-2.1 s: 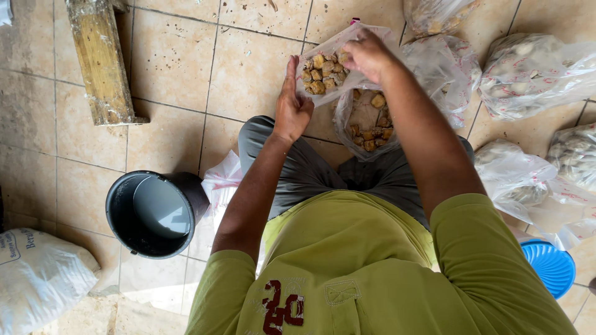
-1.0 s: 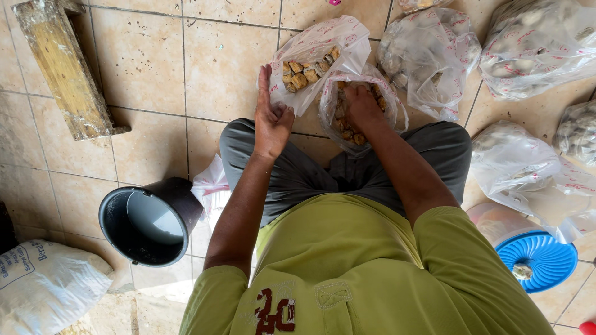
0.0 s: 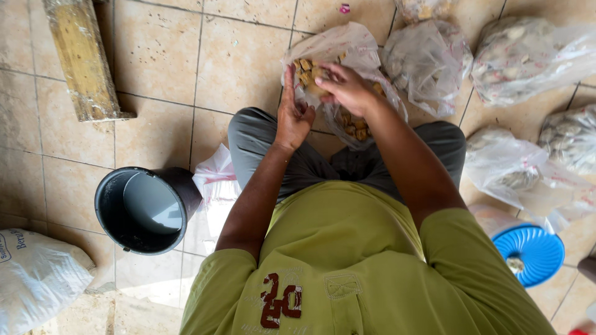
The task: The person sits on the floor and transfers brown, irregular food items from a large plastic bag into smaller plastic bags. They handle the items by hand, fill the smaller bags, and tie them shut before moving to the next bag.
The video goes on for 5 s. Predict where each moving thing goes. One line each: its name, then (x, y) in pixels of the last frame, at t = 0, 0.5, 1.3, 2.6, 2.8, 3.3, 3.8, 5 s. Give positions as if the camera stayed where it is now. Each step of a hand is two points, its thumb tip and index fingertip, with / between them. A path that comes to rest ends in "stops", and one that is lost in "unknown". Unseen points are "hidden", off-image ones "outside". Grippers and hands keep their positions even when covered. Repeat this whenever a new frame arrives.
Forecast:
clear plastic bag with red print: (328, 56) (320, 66) (318, 66) (325, 69) (322, 69) stops
left hand: (307, 110)/(283, 64) (303, 117)/(276, 72) (298, 121)/(274, 75) (302, 118)/(276, 73) (298, 124)/(271, 79) (297, 126)/(272, 82) (299, 122)/(275, 79) (297, 133)/(275, 98)
right hand: (320, 82)/(318, 70) (347, 132)/(347, 119) (343, 125)/(341, 113) (355, 104)/(354, 95) (355, 106)/(354, 98) (345, 126)/(333, 108) (345, 110)/(347, 92) (357, 106)/(359, 98)

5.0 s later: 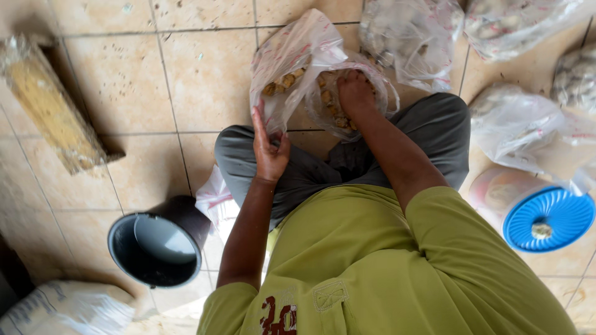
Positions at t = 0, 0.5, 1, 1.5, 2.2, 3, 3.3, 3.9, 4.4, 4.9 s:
clear plastic bag with red print: (291, 67) (283, 77) (285, 72) (291, 61) (291, 73) (292, 64) (296, 57) (287, 70) (287, 75) (292, 65)
handful of brown food pieces: hidden hidden (332, 98) (297, 96) hidden hidden hidden hidden hidden hidden
handful of brown food pieces: hidden hidden hidden hidden hidden (343, 114) (285, 83) hidden hidden hidden
left hand: (282, 135)/(248, 107) (269, 143)/(232, 114) (270, 133)/(229, 104) (291, 125)/(251, 97) (289, 133)/(244, 107) (291, 129)/(249, 102) (292, 124)/(249, 99) (288, 132)/(245, 108) (287, 139)/(243, 113) (292, 124)/(247, 98)
right hand: (342, 87)/(342, 78) (336, 83)/(335, 67) (322, 99)/(325, 92) (296, 85)/(289, 79) (331, 112)/(323, 100) (352, 99)/(327, 97) (291, 76)/(286, 64) (344, 75)/(344, 64) (328, 71)/(327, 61) (327, 106)/(318, 102)

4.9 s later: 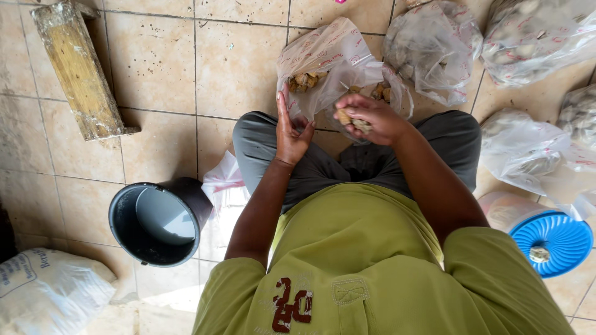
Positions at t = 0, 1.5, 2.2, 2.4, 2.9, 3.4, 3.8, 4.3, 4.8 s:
handful of brown food pieces: hidden hidden (337, 108) (319, 77) hidden hidden hidden hidden hidden
right hand: (348, 111)/(339, 106) (358, 128)/(345, 120) (343, 104)/(334, 94) (323, 82)/(326, 63) (382, 92)/(387, 75) (366, 102)/(364, 81) (357, 117)/(343, 113) (343, 56)/(344, 54) (359, 104)/(357, 85)

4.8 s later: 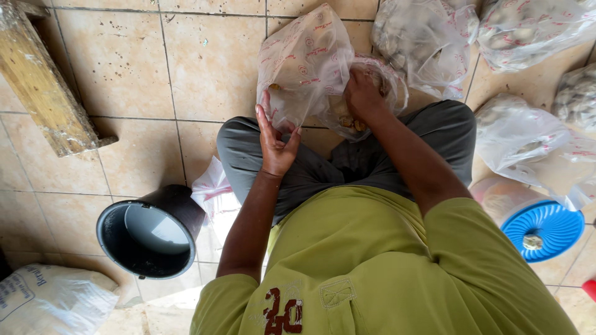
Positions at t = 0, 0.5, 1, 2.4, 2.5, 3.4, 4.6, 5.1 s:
clear plastic bag with red print: (303, 67) (293, 68) (298, 68) (302, 55) (297, 55) (304, 63) (306, 74) (304, 76)
left hand: (298, 130)/(255, 103) (291, 131)/(244, 108) (290, 134)/(242, 112) (294, 116)/(256, 85) (295, 116)/(256, 90) (291, 126)/(250, 96) (293, 122)/(253, 94) (292, 128)/(251, 96)
right hand: (348, 92)/(344, 72) (405, 29)/(408, 20) (336, 98)/(337, 81) (312, 43)/(314, 34) (331, 60)/(325, 53) (343, 110)/(340, 97) (360, 113)/(357, 104) (351, 114)/(351, 98)

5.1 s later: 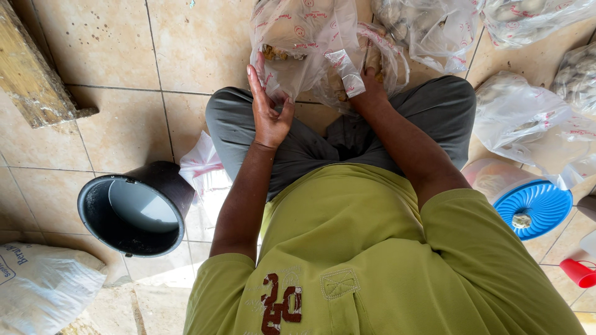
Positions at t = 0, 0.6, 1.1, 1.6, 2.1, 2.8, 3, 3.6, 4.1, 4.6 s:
clear plastic bag with red print: (300, 45) (301, 28) (299, 15) (292, 18) (291, 20) (304, 25) (301, 22) (291, 23) (304, 30) (301, 41)
handful of brown food pieces: hidden (338, 107) (305, 46) (325, 26) hidden hidden hidden hidden hidden hidden
left hand: (286, 102)/(243, 64) (289, 93)/(248, 55) (289, 90)/(250, 51) (291, 91)/(253, 52) (292, 90)/(253, 51) (283, 85)/(244, 39) (282, 82)/(243, 37) (281, 78)/(246, 26) (286, 87)/(245, 45) (287, 96)/(247, 59)
right hand: (347, 91)/(348, 74) (334, 100)/(323, 96) (303, 29)/(301, 27) (324, 5)/(321, 1) (322, 22)/(318, 18) (390, 54)/(392, 47) (350, 76)/(350, 66) (348, 68)/(349, 58) (387, 51)/(385, 39) (365, 78)/(367, 65)

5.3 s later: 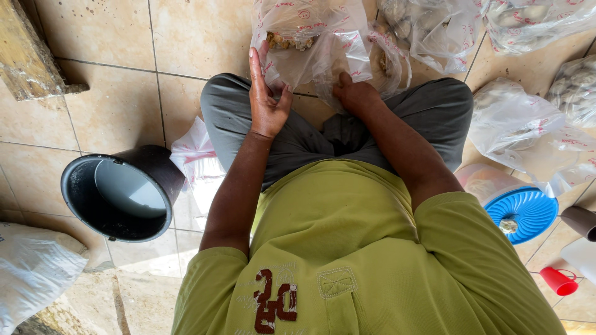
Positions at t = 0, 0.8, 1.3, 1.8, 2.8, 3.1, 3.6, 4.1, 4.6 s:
clear plastic bag with red print: (303, 37) (305, 24) (303, 13) (299, 14) (295, 17) (299, 13) (308, 15) (305, 20) (305, 13)
handful of brown food pieces: hidden (376, 90) (372, 81) (371, 79) (374, 73) (371, 81) (373, 83) (373, 83) (361, 66)
left hand: (284, 88)/(245, 47) (286, 81)/(244, 39) (284, 72)/(245, 26) (280, 64)/(248, 13) (279, 65)/(243, 11) (284, 66)/(248, 13) (286, 69)/(242, 23) stops
right hand: (342, 96)/(336, 85) (394, 72)/(364, 72) (381, 60)/(364, 63) (380, 54)/(362, 57) (384, 46)/(364, 50) (379, 56)/(359, 61) (386, 56)/(359, 67) (385, 58)/(358, 69) (384, 34)/(344, 44)

